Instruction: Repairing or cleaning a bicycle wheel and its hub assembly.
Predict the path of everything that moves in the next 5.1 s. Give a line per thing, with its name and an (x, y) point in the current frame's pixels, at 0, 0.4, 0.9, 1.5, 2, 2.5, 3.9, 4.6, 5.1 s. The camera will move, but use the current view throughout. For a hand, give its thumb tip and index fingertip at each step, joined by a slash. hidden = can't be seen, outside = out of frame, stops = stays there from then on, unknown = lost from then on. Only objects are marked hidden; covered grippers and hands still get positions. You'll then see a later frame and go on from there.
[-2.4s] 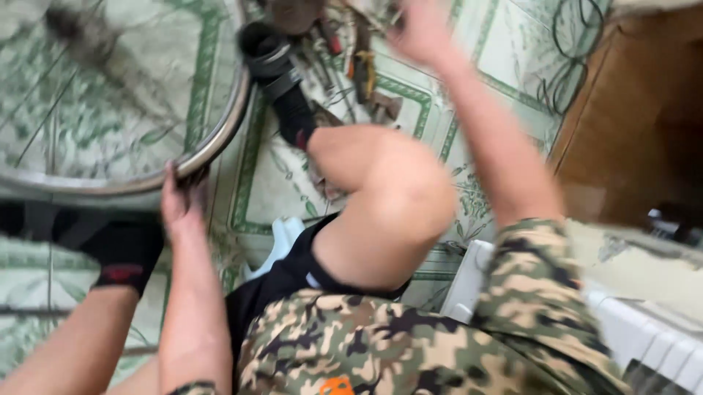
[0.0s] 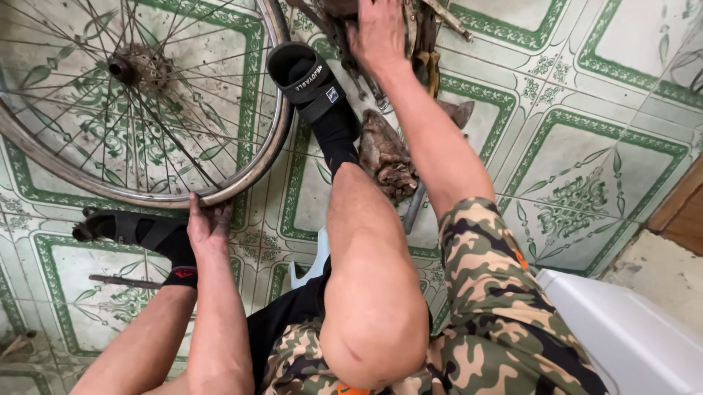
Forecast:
spoked bicycle wheel: (137, 68) (143, 72) (138, 67) (143, 66) (154, 64) (167, 72) (151, 68) (170, 126) (183, 18)
small black cylindrical hub part: hidden (380, 18) (423, 38) (408, 130) (417, 141) (486, 124) hidden hidden hidden
dirty crumpled rag: (387, 159) (387, 159) (387, 159) (387, 159) (387, 159) (387, 159) (397, 155) (375, 180) (355, 204)
round rusty oil can: (341, 7) (350, 9) hidden hidden hidden hidden outside outside hidden
thin metal rod tool: hidden hidden (408, 110) (408, 110) (413, 123) (493, 107) (402, 108) stops
left hand: (191, 197)/(204, 189) (192, 198)/(206, 189) (190, 199)/(202, 190) (192, 199)/(205, 189) (193, 196)/(207, 186) (195, 196)/(210, 183) (200, 195)/(215, 186) (208, 198)/(218, 190) (260, 123)/(276, 129)

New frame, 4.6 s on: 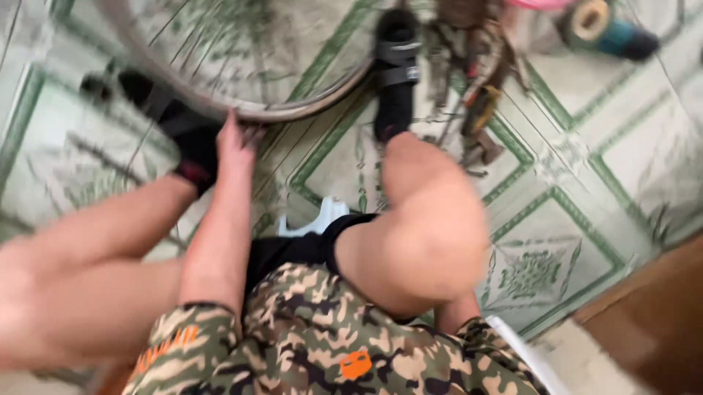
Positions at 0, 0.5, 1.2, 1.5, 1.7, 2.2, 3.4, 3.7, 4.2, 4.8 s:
spoked bicycle wheel: (236, 27) outside outside outside outside outside outside outside outside outside
small black cylindrical hub part: hidden hidden hidden hidden hidden hidden hidden (486, 63) (451, 134) (471, 75)
dirty crumpled rag: (400, 169) (381, 175) hidden hidden hidden (376, 204) (428, 169) stops
round rusty oil can: (461, 11) hidden hidden hidden hidden hidden outside (459, 41) (428, 112) (452, 48)
left hand: (230, 111)/(239, 111) (318, 72)/(323, 88) (351, 44)/(337, 46) (311, 61)/(311, 68) (266, 91)/(269, 94) (314, 128)/(312, 131) (221, 105)/(233, 105) (216, 105)/(229, 107) (214, 102)/(223, 106) (211, 105)/(217, 112)
right hand: (412, 184)/(416, 169) (325, 146)/(318, 123) (279, 98)/(252, 55) (334, 131)/(324, 98) (375, 160)/(375, 132) (381, 210)/(387, 203) (475, 15)/(502, 13) (476, 55)/(486, 59) (443, 126)/(445, 128) (463, 63)/(466, 70)

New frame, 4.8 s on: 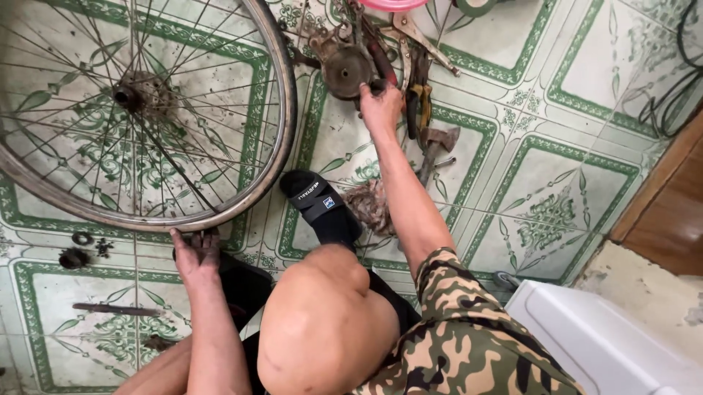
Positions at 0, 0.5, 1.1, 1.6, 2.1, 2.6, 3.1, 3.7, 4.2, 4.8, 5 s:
spoked bicycle wheel: (141, 94) (141, 96) (136, 93) (138, 90) (144, 89) (140, 79) (146, 86) (153, 85) (147, 79) (162, 79) (155, 99)
small black cylindrical hub part: (377, 87) (370, 80) (383, 107) (417, 98) (485, 70) (453, 100) (424, 113) (394, 128) (413, 163) (527, 194) (557, 201)
round rusty oil can: (346, 71) (339, 63) (335, 54) stops
thin metal rod tool: (382, 140) (382, 140) (382, 140) (382, 140) (382, 140) (382, 140) (382, 140) (385, 123) (395, 159) (504, 288) (418, 284)
red-handled screwdriver: (380, 57) (378, 74) (375, 91) (390, 85) stops
yellow-handled pliers: (418, 101) (418, 101) (418, 101) (418, 101) (418, 101) (448, 120) (425, 96) stops
left hand: (171, 232)/(182, 228) (170, 234)/(182, 227) (172, 229)/(185, 222) (173, 227)/(188, 220) (175, 227)/(189, 218) (174, 222)/(186, 213) (171, 224)/(188, 213) (179, 222)/(196, 213) (182, 210)/(193, 198) (207, 192)/(213, 182) (201, 196)/(203, 183)
right hand: (363, 82)/(370, 84) (360, 77)/(375, 68) (372, 114)/(387, 97) (410, 101)/(417, 90) (465, 75)/(472, 67) (432, 116)/(447, 94) (412, 123)/(443, 94) (383, 134)/(399, 126) (391, 157)/(391, 151) (508, 217)/(502, 188) (521, 218)/(514, 195)

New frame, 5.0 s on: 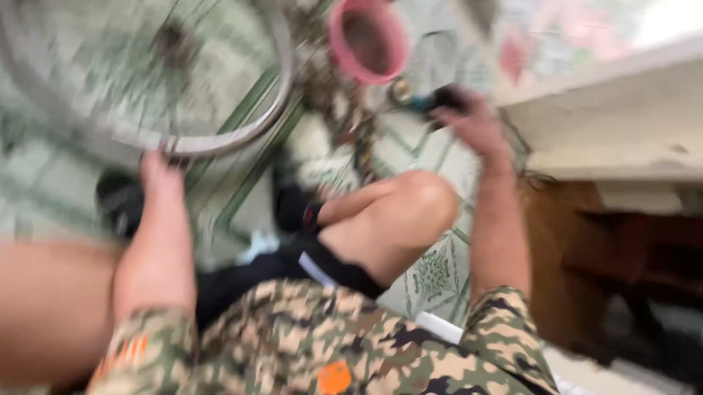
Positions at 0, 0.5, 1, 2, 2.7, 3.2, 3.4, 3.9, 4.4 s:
spoked bicycle wheel: (170, 46) (174, 112) (174, 126) (190, 136) (190, 133) (184, 127) (161, 119) (153, 120) (145, 88)
small black cylindrical hub part: (448, 99) (292, 89) (248, 166) (228, 177) (220, 168) (200, 141) (191, 130) (172, 104) (182, 108)
thin metal rod tool: (389, 104) (301, 139) (228, 168) (209, 178) (203, 171) (194, 157) (183, 142) (174, 128) (179, 127)
left hand: (152, 142)/(158, 134) (146, 156)/(144, 154) (188, 155)/(177, 150) (191, 154)/(183, 141) (191, 151)/(185, 139) (192, 152)/(187, 142) (184, 153)/(181, 146) (184, 161)/(185, 158) (176, 163)/(182, 161)
right hand: (433, 113)/(430, 101) (280, 99)/(285, 89) (232, 171)/(234, 167) (218, 184)/(220, 178) (208, 173)/(212, 170) (209, 158)/(207, 156) (204, 141)/(195, 141) (165, 102)/(171, 101) (172, 111)/(176, 111)

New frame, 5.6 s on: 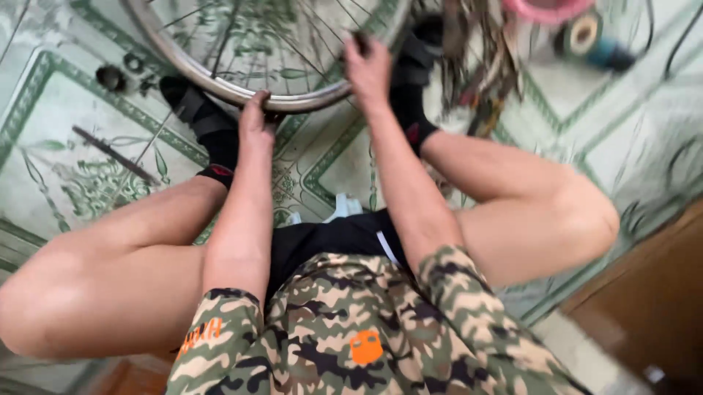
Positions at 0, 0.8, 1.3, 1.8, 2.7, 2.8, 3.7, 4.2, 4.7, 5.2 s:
spoked bicycle wheel: (272, 20) (280, 33) (291, 47) (287, 51) (256, 66) (263, 56) outside outside (276, 17) (269, 21)
small black cylindrical hub part: (360, 42) hidden hidden hidden hidden hidden (274, 48) (327, 12) hidden hidden
thin metal rod tool: hidden (294, 124) (295, 123) (294, 121) (263, 61) (289, 68) hidden hidden (341, 32) (312, 44)
left hand: (264, 89)/(266, 87) (285, 88)/(285, 76) (287, 87)/(286, 73) (283, 87)/(284, 72) (283, 94)/(285, 83) (281, 98)/(284, 86) (287, 90)/(294, 85) (292, 91)/(290, 78) (284, 83)/(285, 80) (265, 81)/(264, 76)
right hand: (343, 34)/(343, 31) (296, 133)/(288, 113) (294, 135)/(287, 112) (292, 133)/(285, 108) (264, 68)/(276, 64) (281, 36)/(291, 34) (283, 50)/(286, 42) (315, 8)/(322, 3) (338, 34)/(338, 23) (312, 51)/(298, 24)

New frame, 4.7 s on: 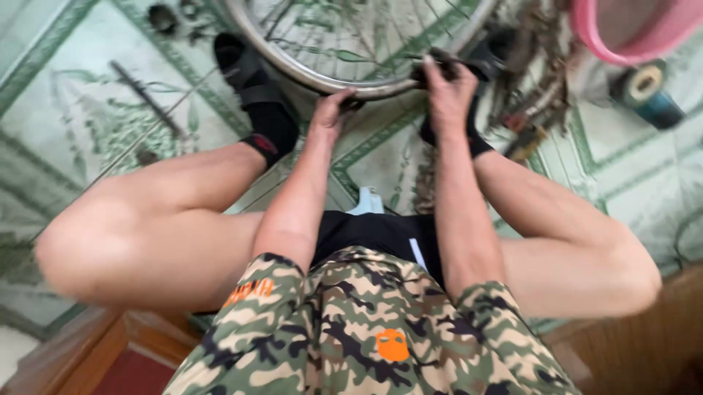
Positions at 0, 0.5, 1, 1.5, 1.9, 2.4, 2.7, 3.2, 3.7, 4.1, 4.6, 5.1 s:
spoked bicycle wheel: (360, 24) (355, 28) (358, 38) (328, 26) (352, 34) (352, 20) (355, 35) (361, 46) (364, 52) (377, 46) (377, 23) (364, 23)
thin metal rod tool: (431, 59) (408, 68) (397, 95) (364, 104) (381, 105) (378, 126) (386, 125) (373, 125) (358, 125) (363, 113) (347, 90) (357, 55)
left hand: (350, 89)/(350, 85) (336, 84)/(334, 78) (324, 79)/(326, 74) (336, 94)/(343, 93) (334, 82)/(337, 78) (338, 82)/(338, 75) (340, 84)/(341, 74) (340, 82)/(339, 67) (340, 81)/(340, 67) (343, 79)/(343, 67) (337, 74)/(336, 62) (334, 73)/(333, 68)
right hand: (428, 60)/(430, 50) (406, 75)/(401, 46) (395, 104)/(387, 82) (375, 106)/(369, 88) (386, 112)/(374, 94) (378, 127)/(372, 118) (382, 125)/(379, 110) (369, 123)/(367, 111) (354, 118)/(356, 109) (359, 111)/(363, 98) (361, 103)/(359, 81) (365, 46)/(368, 45)

